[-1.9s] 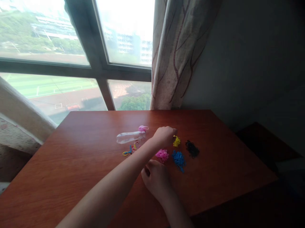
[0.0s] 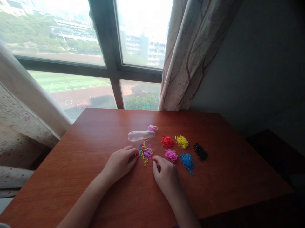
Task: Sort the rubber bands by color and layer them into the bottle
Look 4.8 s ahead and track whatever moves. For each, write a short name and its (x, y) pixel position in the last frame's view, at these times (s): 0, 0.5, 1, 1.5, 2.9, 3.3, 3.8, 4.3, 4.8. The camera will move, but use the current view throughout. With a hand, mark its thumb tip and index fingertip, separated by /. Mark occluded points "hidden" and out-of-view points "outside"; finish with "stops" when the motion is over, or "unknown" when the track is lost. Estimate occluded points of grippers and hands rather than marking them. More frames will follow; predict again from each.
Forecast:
yellow rubber band: (146, 163) (146, 163) (146, 163) (145, 162) (184, 142) hidden hidden hidden hidden
pink rubber band: hidden hidden hidden hidden hidden (147, 158) (147, 158) (148, 157) (168, 154)
left hand: (137, 156)/(139, 157) (136, 156)/(139, 157) (136, 157)/(138, 159) (136, 157)/(139, 158) (135, 157)/(137, 159) (140, 158)/(141, 160) (142, 160)/(146, 160) (146, 160)/(149, 161) (167, 156)/(168, 158)
right hand: (156, 162)/(152, 160) (150, 158)/(148, 157) (150, 157)/(149, 158) (147, 165)/(149, 168) (184, 144)/(183, 142) (154, 166)/(151, 166) (155, 168)/(151, 169) (154, 172)/(151, 175) (154, 174)/(150, 176)

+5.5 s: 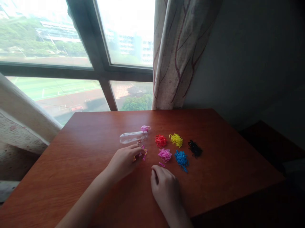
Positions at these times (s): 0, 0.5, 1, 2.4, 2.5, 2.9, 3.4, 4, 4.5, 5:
pink rubber band: hidden hidden hidden (142, 160) (142, 160) (143, 159) (159, 158) hidden hidden hidden
left hand: (142, 155)/(143, 157) (132, 158)/(134, 159) (134, 160)/(137, 159) (135, 162)/(139, 162) (135, 162)/(140, 162) (136, 162)/(141, 163) (153, 160)/(155, 162) (143, 152)/(144, 153) (128, 156)/(132, 155) (130, 157)/(132, 158)
right hand: (156, 171)/(151, 171) (164, 170)/(160, 162) (164, 171)/(160, 167) (153, 170)/(148, 169) (153, 170)/(147, 169) (153, 170)/(147, 168) (152, 178)/(147, 178) (153, 176)/(146, 175) (151, 168)/(147, 166) (136, 167)/(134, 168)

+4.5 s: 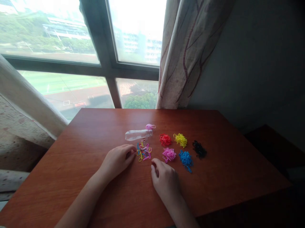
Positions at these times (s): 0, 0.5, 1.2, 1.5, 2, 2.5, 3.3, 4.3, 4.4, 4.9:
yellow rubber band: (140, 159) (139, 159) (152, 157) (183, 141) hidden hidden hidden hidden hidden hidden
pink rubber band: hidden hidden hidden hidden hidden (146, 158) (148, 157) (166, 157) (168, 165) (168, 165)
left hand: (133, 153)/(136, 153) (134, 154)/(136, 155) (134, 155)/(136, 156) (134, 155)/(135, 157) (134, 155)/(135, 157) (135, 155)/(136, 156) (142, 160)/(145, 161) (162, 152)/(163, 152) (156, 150)/(157, 151) (137, 155)/(138, 155)
right hand: (155, 166)/(151, 164) (140, 165)/(139, 165) (153, 159)/(151, 162) (184, 141)/(183, 142) (187, 138)/(185, 139) (160, 159)/(156, 160) (157, 170)/(151, 170) (156, 175)/(151, 177) (156, 175)/(151, 176) (162, 176)/(157, 176)

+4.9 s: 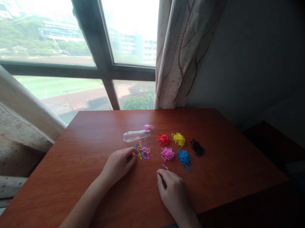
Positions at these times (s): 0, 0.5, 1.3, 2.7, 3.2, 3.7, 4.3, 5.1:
yellow rubber band: (141, 156) (141, 156) (140, 156) (182, 137) hidden hidden hidden hidden
left hand: (135, 155)/(137, 156) (134, 155)/(136, 156) (133, 157)/(134, 159) (133, 157)/(133, 159) (134, 157)/(133, 158) (140, 159)/(143, 158) (142, 159)/(145, 159) (137, 158)/(141, 156)
right hand: (161, 176)/(156, 176) (171, 170)/(166, 163) (142, 160)/(142, 161) (184, 136)/(184, 138) (158, 157)/(156, 160) (150, 170)/(147, 172) stops

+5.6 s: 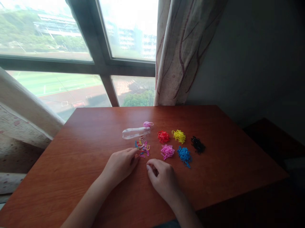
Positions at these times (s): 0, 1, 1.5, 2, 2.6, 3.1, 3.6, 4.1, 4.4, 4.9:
pink rubber band: (142, 155) (142, 156) (150, 155) (164, 150) hidden hidden hidden hidden hidden hidden
blue rubber band: hidden hidden hidden hidden hidden (142, 152) (140, 153) (140, 153) (166, 155) (188, 163)
left hand: (137, 156)/(139, 156) (137, 156)/(139, 158) (143, 156)/(146, 158) (161, 152)/(162, 153) (134, 156)/(136, 156) stops
right hand: (150, 167)/(147, 169) (150, 167)/(147, 169) (151, 170)/(148, 174) (151, 175)/(148, 178) (151, 172)/(148, 174) (151, 160)/(150, 157) (144, 160)/(141, 155) (143, 156)/(141, 158) (167, 157)/(165, 159) (189, 163)/(189, 163)

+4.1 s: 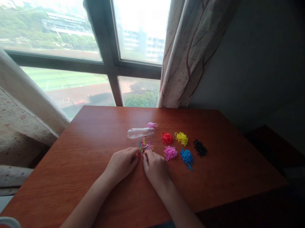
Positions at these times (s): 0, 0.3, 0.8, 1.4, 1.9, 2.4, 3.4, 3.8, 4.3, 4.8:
blue rubber band: (143, 153) (169, 155) (190, 165) hidden hidden hidden hidden hidden hidden hidden
pink rubber band: hidden hidden hidden hidden (149, 150) (149, 146) (166, 149) hidden hidden hidden
left hand: (138, 156)/(139, 159) (138, 155)/(140, 157) (138, 155)/(139, 157) (138, 156)/(139, 159) (146, 158)/(147, 158) (148, 156)/(148, 156) (161, 153)/(163, 154) (144, 153)/(147, 153) (141, 158)/(142, 161) (141, 159)/(142, 162)
right hand: (146, 156)/(144, 158) (171, 158)/(168, 160) (191, 165)/(190, 165) (156, 166)/(152, 168) (154, 168)/(152, 172) (154, 168)/(152, 171) (156, 171)/(153, 175) (156, 170)/(152, 172) (157, 167)/(154, 170) (156, 151)/(155, 152)

